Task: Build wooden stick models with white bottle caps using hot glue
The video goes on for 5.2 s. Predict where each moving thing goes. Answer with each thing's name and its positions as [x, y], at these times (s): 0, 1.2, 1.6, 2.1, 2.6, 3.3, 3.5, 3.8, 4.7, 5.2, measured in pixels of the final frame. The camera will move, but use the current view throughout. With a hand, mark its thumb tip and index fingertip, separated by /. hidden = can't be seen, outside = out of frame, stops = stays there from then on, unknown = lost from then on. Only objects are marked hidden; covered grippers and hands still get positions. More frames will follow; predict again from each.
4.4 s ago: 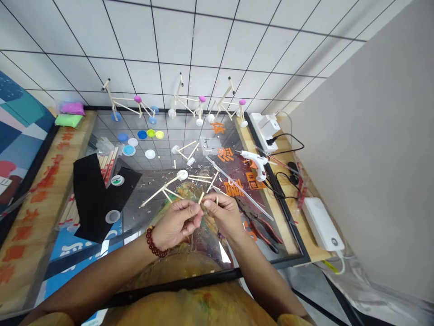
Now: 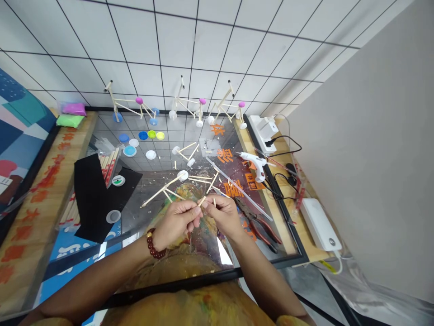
longer wooden stick piece: [201, 202] [201, 199] [202, 201] [203, 202] [205, 208] [196, 226] [184, 231] [181, 240] stops
short wooden stick piece: [214, 203] hidden [216, 200] [214, 201] [215, 202] [217, 203] [213, 196] [213, 195] [212, 194] [216, 190]
wooden stick frame with white bottle cap: [166, 187] [166, 187] [166, 187] [166, 187] [166, 187] [166, 187] [166, 187] [167, 189] [178, 174] [182, 181]
left hand: [205, 207]/[199, 221] [201, 203]/[200, 216] [205, 204]/[199, 217] [204, 205]/[199, 217] [206, 208]/[199, 222] [197, 233]/[182, 239] [189, 217]/[180, 223] [171, 192]/[168, 172] [180, 184]/[178, 170] [185, 193]/[183, 182]
right hand: [202, 203]/[200, 211] [206, 193]/[207, 203] [201, 202]/[203, 208] [202, 202]/[200, 206] [209, 198]/[204, 206] [201, 206]/[200, 208] [204, 200]/[201, 195] [212, 193]/[203, 194] [206, 193]/[200, 192] [208, 190]/[206, 188]

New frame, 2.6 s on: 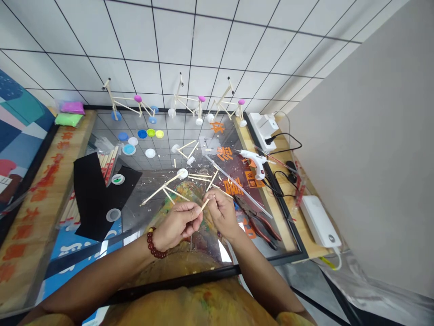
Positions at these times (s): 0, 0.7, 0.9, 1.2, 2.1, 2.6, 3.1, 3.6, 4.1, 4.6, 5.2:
longer wooden stick piece: [204, 206] [196, 224] [183, 229] [180, 238] [180, 238] [180, 238] [180, 238] [180, 238] [180, 238] [180, 238] [182, 225]
short wooden stick piece: [214, 200] [215, 202] [212, 195] [212, 194] [212, 192] [217, 189] [219, 186] [211, 189] [210, 190] [200, 209] hidden
wooden stick frame with white bottle cap: [165, 186] [165, 186] [165, 186] [166, 188] [177, 173] [181, 180] [181, 182] [188, 188] [189, 189] [174, 174] [179, 176]
left hand: [205, 206]/[198, 220] [197, 231]/[181, 237] [188, 215]/[179, 221] [170, 191]/[166, 171] [179, 182]/[177, 169] [184, 191]/[182, 180] [182, 188]/[182, 182] [186, 191]/[186, 186] [186, 191]/[188, 190] [178, 181]/[175, 171] [179, 182]/[180, 174]
right hand: [208, 195]/[203, 204] [200, 204]/[199, 205] [203, 198]/[200, 194] [211, 191]/[202, 193] [205, 191]/[200, 190] [207, 188]/[205, 186] [211, 187]/[207, 183] [205, 191]/[202, 190] [204, 192]/[204, 194] [200, 214]/[193, 204] [188, 224]/[187, 226]

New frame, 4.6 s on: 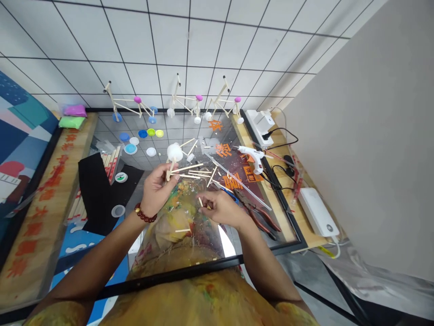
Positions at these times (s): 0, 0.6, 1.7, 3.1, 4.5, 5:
longer wooden stick piece: [183, 230] [184, 219] [192, 213] stops
short wooden stick piece: [201, 202] hidden [196, 178] [185, 190] [192, 190] [192, 190]
wooden stick frame with white bottle cap: [174, 169] [180, 172] [159, 184] [160, 190] [151, 188] [145, 187]
left hand: [178, 176]/[176, 167] [180, 177]/[180, 170] [160, 190]/[155, 181] [161, 195]/[156, 190] [158, 194]/[156, 187] [155, 190]/[148, 185]
right hand: [201, 208]/[194, 199] [190, 217]/[189, 220] [197, 187]/[195, 188] [188, 195]/[190, 195] [258, 175]/[257, 177] [287, 189]/[286, 190]

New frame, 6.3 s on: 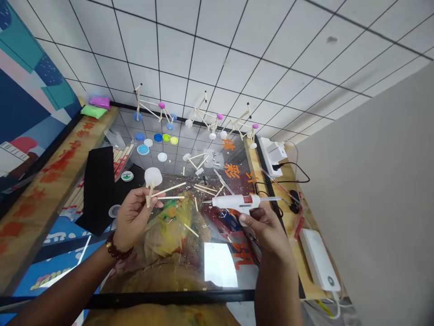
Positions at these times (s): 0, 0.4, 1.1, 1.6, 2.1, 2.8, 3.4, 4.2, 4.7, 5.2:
wooden stick frame with white bottle cap: [155, 194] [162, 199] [158, 197] [158, 199] [159, 200] [159, 200] [158, 200] [160, 202] stops
white hot glue gun: [239, 203] [227, 209] [228, 210] [232, 213] [233, 214] [232, 213] [229, 214] [235, 214] stops
left hand: [158, 198]/[154, 194] [161, 206]/[158, 200] [163, 200]/[158, 197] [165, 196]/[160, 196] [167, 198]/[160, 197] [167, 201]/[161, 198] [165, 201]/[159, 199] [168, 205]/[161, 201] [168, 207]/[158, 205] [168, 209]/[157, 208]
right hand: [238, 212]/[238, 201] [228, 218]/[228, 208] [226, 220]/[229, 207] [230, 223]/[239, 206] [230, 224]/[236, 209] [229, 222]/[238, 207] [228, 222]/[233, 209] [230, 224]/[238, 210] stops

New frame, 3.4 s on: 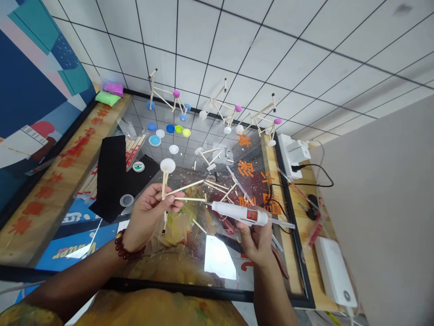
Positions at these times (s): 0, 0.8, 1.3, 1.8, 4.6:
white hot glue gun: [242, 215] [248, 215] [244, 214] [247, 217] [266, 223]
left hand: [177, 196]/[170, 193] [179, 201]/[172, 195] [179, 202]/[169, 199] [179, 204]/[167, 201] [180, 205]/[172, 199]
right hand: [240, 223]/[247, 210] [242, 225]/[252, 212] [240, 223]/[248, 211] [243, 225]/[251, 213] [259, 232]/[264, 223]

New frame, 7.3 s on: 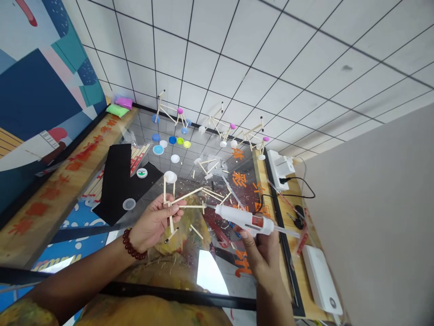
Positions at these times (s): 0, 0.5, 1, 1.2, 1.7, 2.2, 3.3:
short wooden stick piece: [203, 208] [203, 208] [203, 208] [203, 208] [203, 208] [203, 208] [213, 204]
white hot glue gun: [247, 221] [246, 221] [247, 222] [247, 218] [277, 200] hidden [272, 212]
left hand: [181, 208]/[171, 204] [181, 207]/[171, 203] [181, 207]/[171, 202] [181, 208]/[172, 203] [179, 206]/[170, 199] [176, 202]/[169, 197] [186, 216]/[176, 208]
right hand: [242, 232]/[247, 220] [242, 232]/[247, 220] [242, 233]/[246, 221] [243, 229]/[248, 219] [269, 203]/[277, 204] unknown

